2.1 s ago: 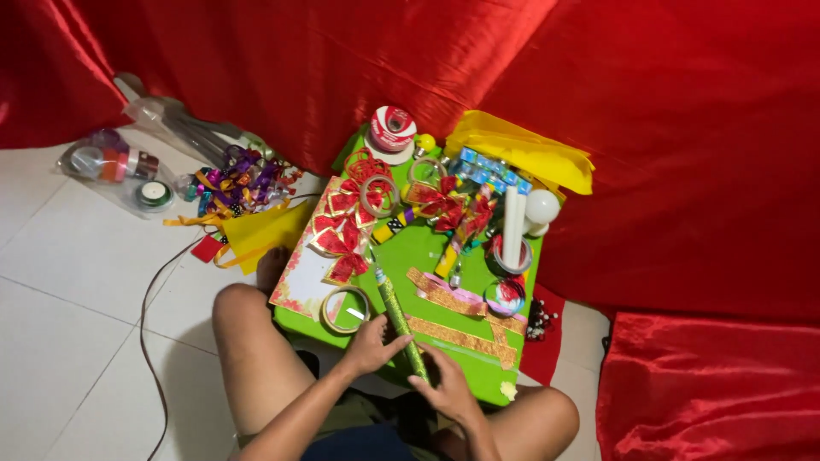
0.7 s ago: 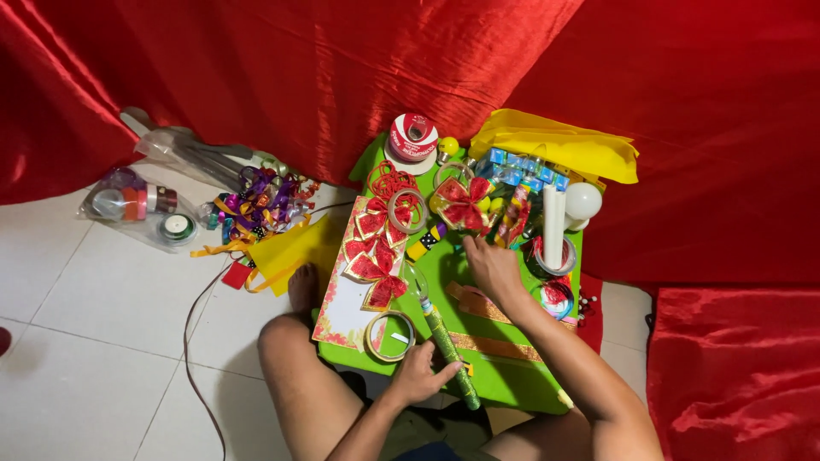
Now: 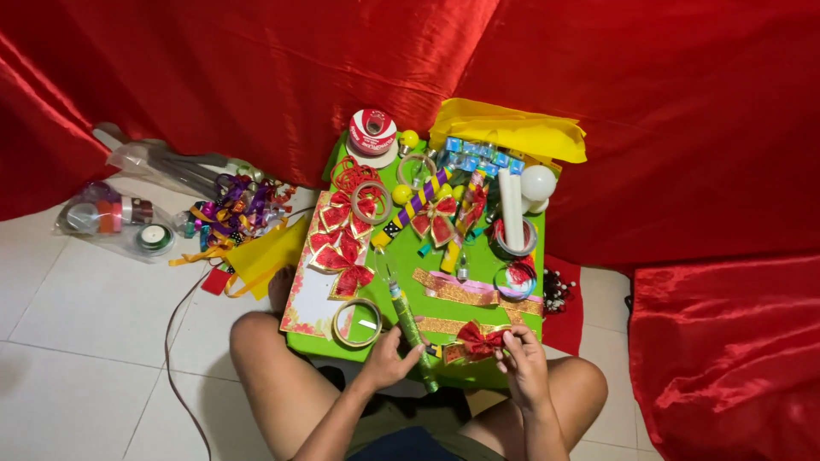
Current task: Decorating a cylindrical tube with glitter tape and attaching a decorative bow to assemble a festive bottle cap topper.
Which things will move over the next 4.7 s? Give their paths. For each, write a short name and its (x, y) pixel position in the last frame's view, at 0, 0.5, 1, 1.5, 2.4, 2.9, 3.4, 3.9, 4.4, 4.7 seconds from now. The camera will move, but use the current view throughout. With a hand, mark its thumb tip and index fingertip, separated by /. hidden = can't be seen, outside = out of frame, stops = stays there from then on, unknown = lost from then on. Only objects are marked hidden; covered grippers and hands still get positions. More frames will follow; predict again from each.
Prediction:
green glitter tube with bulb tip: (407, 327) (410, 328) (411, 324) (408, 327) (450, 303) (438, 294) (454, 294) stops
red bow with gold trim: (479, 342) (454, 331) (451, 329) stops
yellow tape roll: (357, 323) (357, 323) (357, 323) (357, 323) (357, 323) (356, 316) (451, 337) (447, 335) stops
left hand: (424, 346)/(423, 319) (423, 340)/(420, 313) (424, 338)/(419, 324) (422, 340)/(417, 316) (410, 349)/(405, 332) (374, 336)/(380, 325) (430, 351)/(434, 337) (436, 357)/(425, 327) (439, 361)/(428, 345) (433, 350)/(424, 340)
right hand: (506, 337)/(509, 336) (488, 329)/(496, 310) (464, 350)/(467, 332) (434, 352)/(435, 343) (488, 336)/(491, 315) (479, 320)/(481, 306) (468, 347)/(468, 315) (460, 344)/(454, 333) (457, 348)/(449, 334) (456, 341)/(447, 326)

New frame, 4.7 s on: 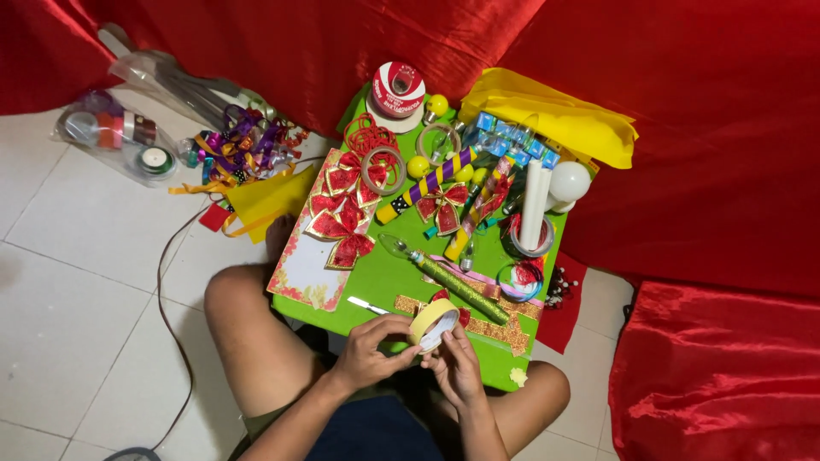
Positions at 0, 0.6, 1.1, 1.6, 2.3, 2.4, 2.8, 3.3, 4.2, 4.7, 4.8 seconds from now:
yellow tape roll: (434, 325) (475, 329) (513, 312) (517, 316) (468, 323) (464, 324) (457, 328) (453, 334) (374, 281) (350, 261) (340, 257)
black-handled craft knife: (378, 310) (378, 310) (378, 310) (378, 310) (378, 310) (378, 310) (378, 310) (384, 314) (394, 322) (418, 323) (429, 328)
left hand: (419, 347)/(411, 335) (457, 348)/(460, 336) (495, 316)/(501, 296) (495, 312)/(498, 307) (441, 324)/(442, 312) (439, 326)/(441, 316) (434, 325)/(433, 320) (423, 330)/(426, 324) (365, 306)/(358, 280) (339, 298)/(327, 272) (335, 295)/(316, 267)
right hand: (445, 335)/(438, 317) (487, 336)/(479, 312) (509, 336)/(521, 323) (497, 341)/(511, 339) (456, 349)/(470, 340) (450, 350)/(465, 341) (452, 353)/(464, 342) (456, 357)/(467, 340) (402, 336)/(404, 320) (414, 327)/(411, 315) (428, 325)/(427, 311)

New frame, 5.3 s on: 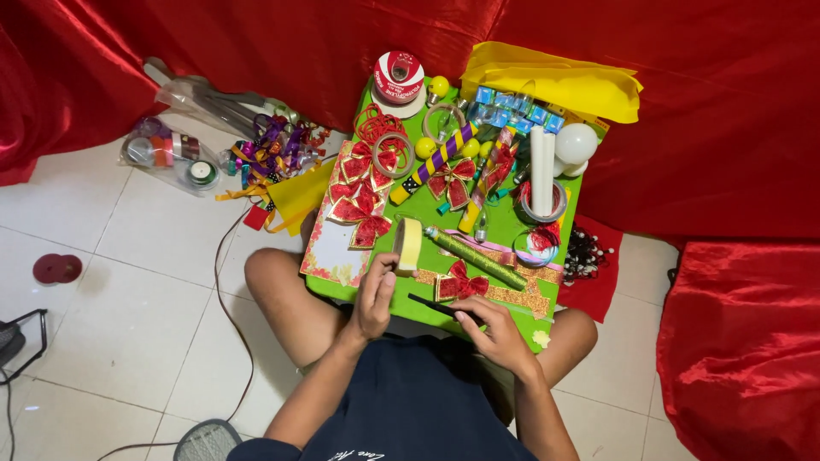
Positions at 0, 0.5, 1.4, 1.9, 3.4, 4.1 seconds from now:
yellow tape roll: (407, 245) (421, 257) (421, 260) (423, 259) (372, 242) (394, 250)
black-handled craft knife: (439, 307) (453, 304) (452, 307) (451, 303) (424, 293) (435, 278)
left hand: (387, 276)/(406, 267) (410, 285)/(416, 280) (416, 289)/(415, 284) (415, 286)/(416, 285) (383, 266)/(380, 254) (407, 281)/(397, 260)
right hand: (458, 315)/(447, 308) (458, 308)/(446, 300) (459, 308)/(447, 300) (456, 306)/(446, 298) (417, 307)/(408, 294) (457, 301)/(462, 270)

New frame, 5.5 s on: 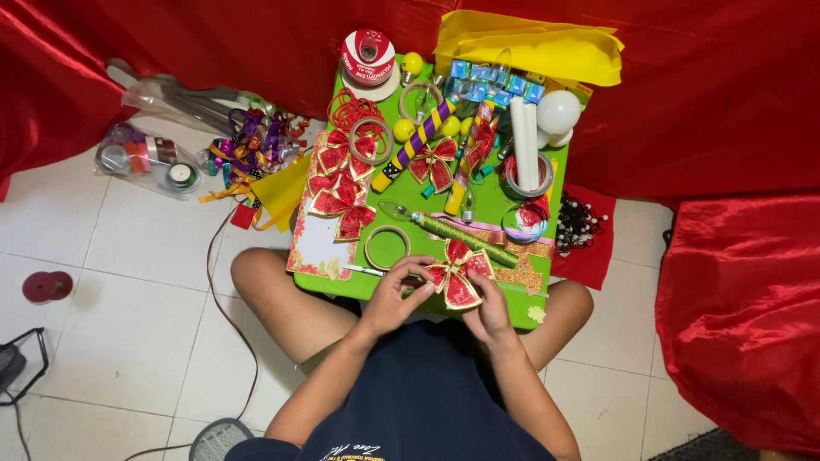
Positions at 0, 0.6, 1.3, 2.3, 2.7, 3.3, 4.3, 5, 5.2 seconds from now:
red bow with gold trim: (457, 271) (467, 267) (479, 260) (471, 261) (471, 262) (466, 265) (464, 268) (457, 238) (453, 238)
left hand: (433, 289)/(432, 280) (401, 264)/(401, 257) (387, 258)/(389, 252) (395, 270)/(396, 265) (407, 279)/(405, 266) (421, 287)/(422, 276) (444, 309)/(449, 271) (433, 277)/(436, 247) (429, 277)/(433, 247)
right hand: (471, 274)/(458, 265) (480, 273)/(470, 271) (492, 270)/(484, 266) (487, 271)/(480, 266) (488, 273)/(480, 267) (482, 277)/(475, 273) (479, 268)/(475, 268) (534, 312)/(537, 311) (521, 322)/(531, 315)

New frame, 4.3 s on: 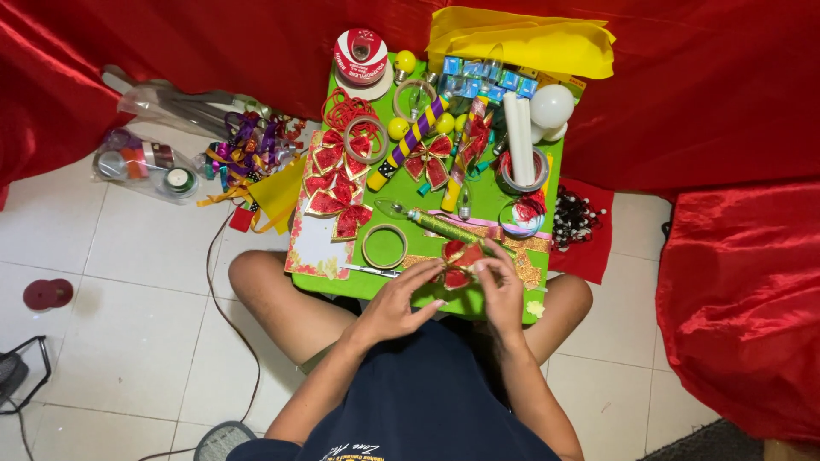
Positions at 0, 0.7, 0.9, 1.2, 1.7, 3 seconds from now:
red bow with gold trim: (459, 264) (445, 237) (441, 237) (441, 249) (440, 256) (457, 249)
left hand: (441, 305)/(445, 268) (429, 274)/(432, 244) (426, 274)/(428, 244) (427, 283)/(430, 255) (428, 295)/(427, 265) (447, 309)/(447, 267)
right hand: (475, 264)/(472, 264) (532, 307)/(535, 305) (520, 317)/(529, 310) (500, 302)/(498, 297) (430, 296)/(429, 284) (455, 265)/(454, 260)

